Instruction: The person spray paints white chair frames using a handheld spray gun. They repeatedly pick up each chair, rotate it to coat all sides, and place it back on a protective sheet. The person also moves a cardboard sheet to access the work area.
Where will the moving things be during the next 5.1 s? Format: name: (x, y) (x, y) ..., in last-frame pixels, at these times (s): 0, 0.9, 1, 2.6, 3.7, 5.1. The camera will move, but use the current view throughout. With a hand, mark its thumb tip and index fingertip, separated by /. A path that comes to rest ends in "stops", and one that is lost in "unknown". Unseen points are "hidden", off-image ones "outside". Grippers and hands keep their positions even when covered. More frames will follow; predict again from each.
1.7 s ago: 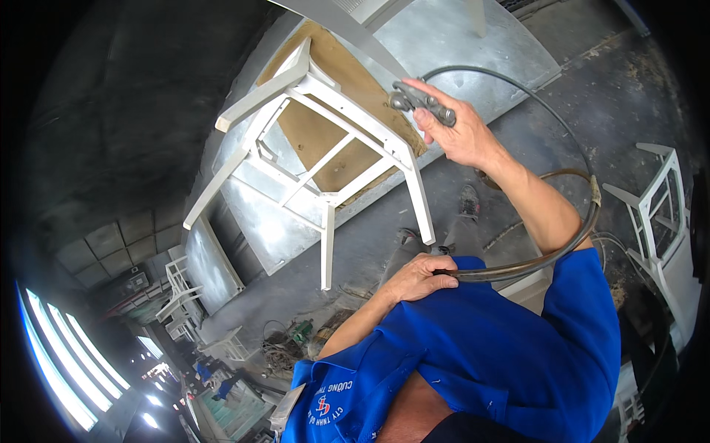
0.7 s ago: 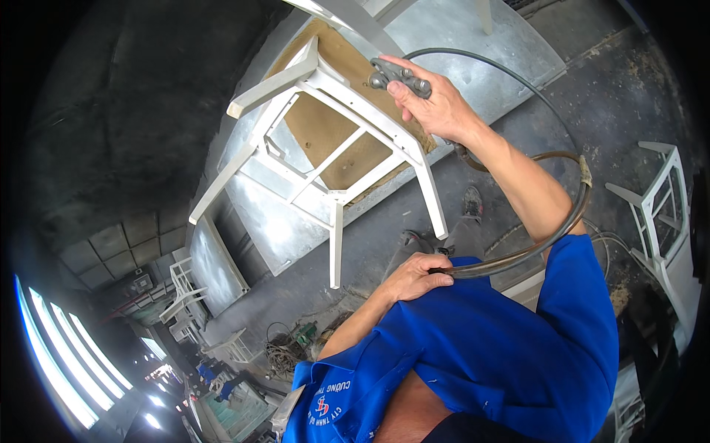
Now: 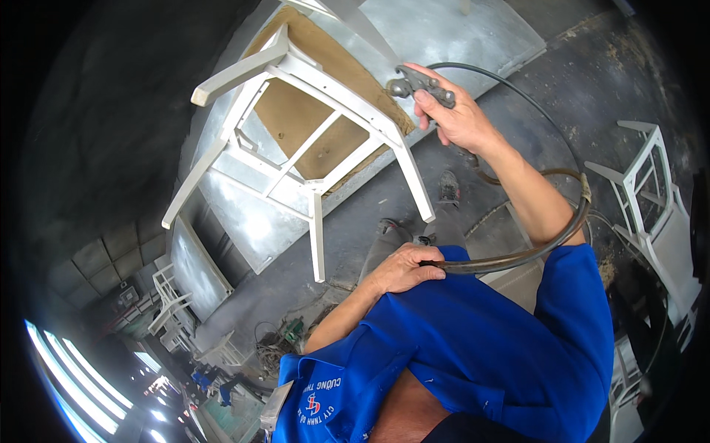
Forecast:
metal spray gun: (419, 85) (368, 68) (368, 75) (110, 370) (217, 204) (223, 65)
black spray hose: (581, 210) (560, 201) (564, 207) (213, 427) (375, 323) (242, 93)
left hand: (446, 276)/(442, 270) (425, 280)/(421, 273) (425, 279)/(421, 273) (127, 412)/(116, 409) (336, 296)/(342, 284) (306, 263)/(304, 245)
right hand: (412, 91)/(404, 69) (355, 82)/(349, 55) (353, 89)/(346, 57) (93, 376)/(96, 359) (215, 216)/(208, 185) (220, 74)/(221, 62)

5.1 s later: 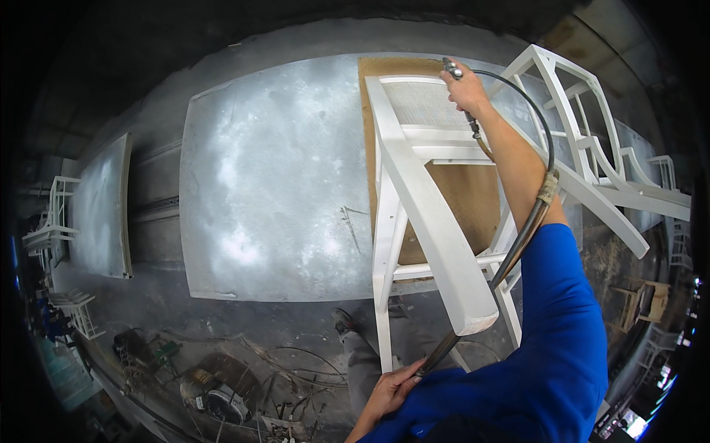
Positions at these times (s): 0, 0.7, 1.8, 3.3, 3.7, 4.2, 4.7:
metal spray gun: (453, 71) (475, 83) (493, 385) (348, 373) (330, 357) (315, 365) (306, 360)
black spray hose: (546, 194) (584, 274) outside outside outside outside outside
left hand: (420, 380)/(424, 359) (406, 395)/(418, 377) (361, 441)/(373, 437) (269, 408)/(279, 406) (235, 394)/(245, 393) (225, 388)/(235, 387) (224, 385)/(234, 384)
right hand: (444, 74)/(448, 62) (464, 91)/(468, 74) (477, 393)/(494, 369) (339, 375)/(356, 357) (319, 349)/(337, 335) (302, 359)/(320, 342) (288, 356)/(313, 338)

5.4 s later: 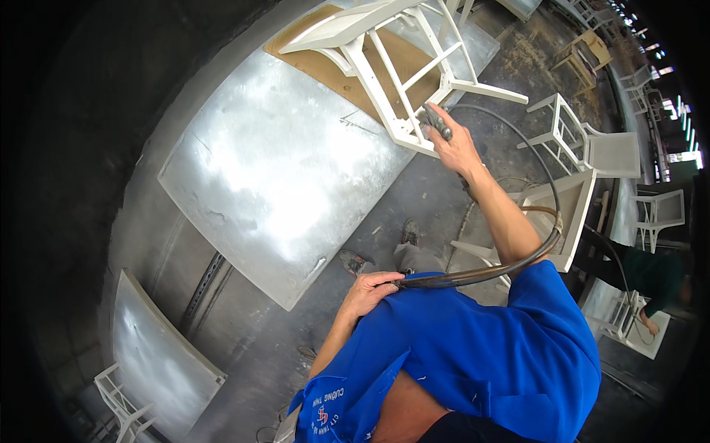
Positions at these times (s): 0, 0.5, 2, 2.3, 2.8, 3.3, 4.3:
metal spray gun: (437, 122) (437, 81) (530, 93) (512, 48) (494, 19) (502, 59) hidden
black spray hose: (554, 235) (569, 187) (587, 169) (588, 116) (575, 111) (570, 136) (550, 140)
left hand: (394, 288)/(402, 276) (418, 276)/(422, 264) (536, 186)/(544, 192) (544, 168)/(549, 164) (541, 144)/(543, 136) (526, 173)/(531, 167) (472, 145)/(481, 140)
right hand: (428, 128)/(428, 102) (419, 92)/(418, 62) (521, 94)/(527, 82) (505, 54)/(505, 41) (485, 25)/(486, 17) (494, 63)/(496, 56) (513, 20)/(506, 7)

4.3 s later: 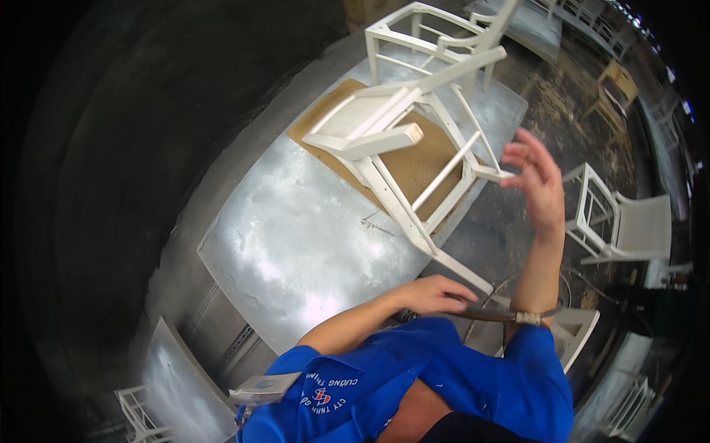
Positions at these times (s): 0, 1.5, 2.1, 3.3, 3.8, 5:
white cane-back chair frame: (405, 150) (327, 127) (239, 190) (273, 219) stops
brown cardboard sheet: (394, 155) (394, 155) (394, 155) (394, 155) (403, 154) (401, 255)
black spray hose: (526, 318) (562, 258) stops
left hand: (455, 304)/(468, 294) (195, 90)/(212, 83) (161, 265)/(177, 235) (390, 270)/(391, 275) (417, 238)/(414, 242) (380, 327)/(385, 314)
right hand: (516, 172)/(515, 136) (569, 110)/(547, 89) (379, 275)/(378, 258) (456, 257)/(455, 230) (509, 244)/(513, 224) (503, 243)/(500, 220)

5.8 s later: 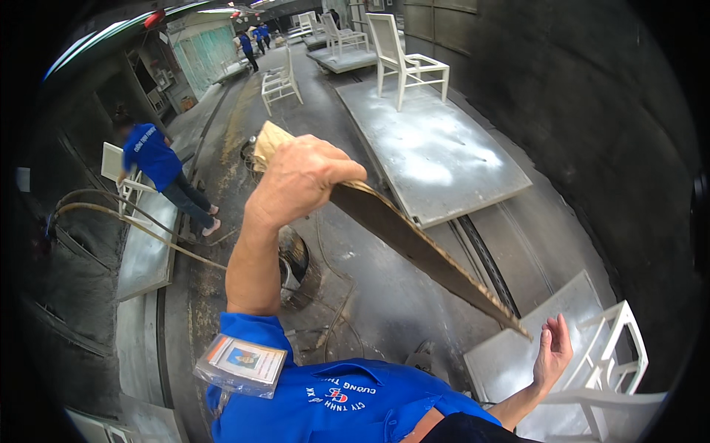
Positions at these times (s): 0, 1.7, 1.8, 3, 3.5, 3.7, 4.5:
brown cardboard sheet: (399, 233) (328, 64) (328, 64) (343, 64) (361, 70) (373, 84) (377, 100)
left hand: (338, 177)/(353, 175) (286, 109)/(284, 105) (286, 108)/(284, 105) (317, 82)/(314, 82) (325, 79)/(326, 78) (336, 86)/(337, 86) (365, 90)/(370, 96)
right hand: (546, 331)/(559, 315) (391, 94)/(397, 90) (391, 94)/(397, 90) (387, 64)/(394, 62) (383, 64)/(393, 64) (378, 63)/(388, 63) (386, 77)/(395, 78)

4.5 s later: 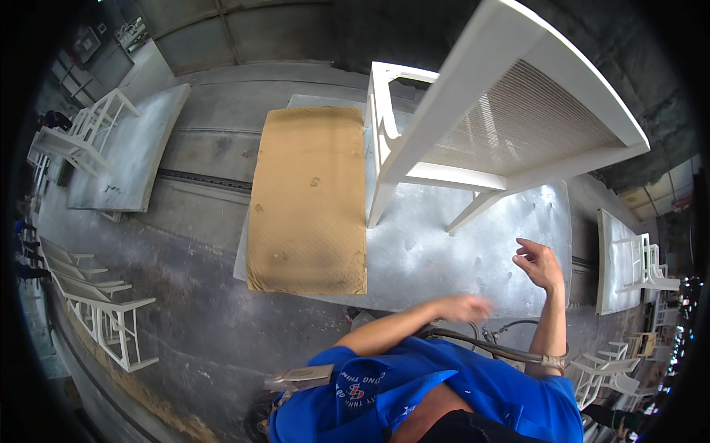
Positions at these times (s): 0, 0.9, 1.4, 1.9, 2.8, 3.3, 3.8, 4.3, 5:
metal spray gun: (489, 337) (548, 317) (570, 307) hidden hidden (615, 275) (566, 229) (579, 252) (542, 227)
white cane-back chair frame: (472, 138) (472, 138) (472, 138) (487, 147) (496, 198) (501, 207) (494, 202) (485, 209) (450, 212)
black spray hose: (549, 360) (578, 363) (534, 400) (637, 358) (641, 357) (614, 364) (571, 334) (586, 353) (594, 294)
left hand: (480, 314)/(485, 305) (549, 371)/(541, 371) (599, 278)/(615, 270) (629, 145)/(612, 134) (659, 227)/(623, 205) (671, 237)/(635, 214) (671, 233)/(632, 213) (665, 263)/(624, 224) (607, 342)/(581, 321)
right hand: (516, 258)/(520, 240) (506, 330)/(515, 322) (569, 304)/(573, 301) (686, 290)/(689, 266) unknown

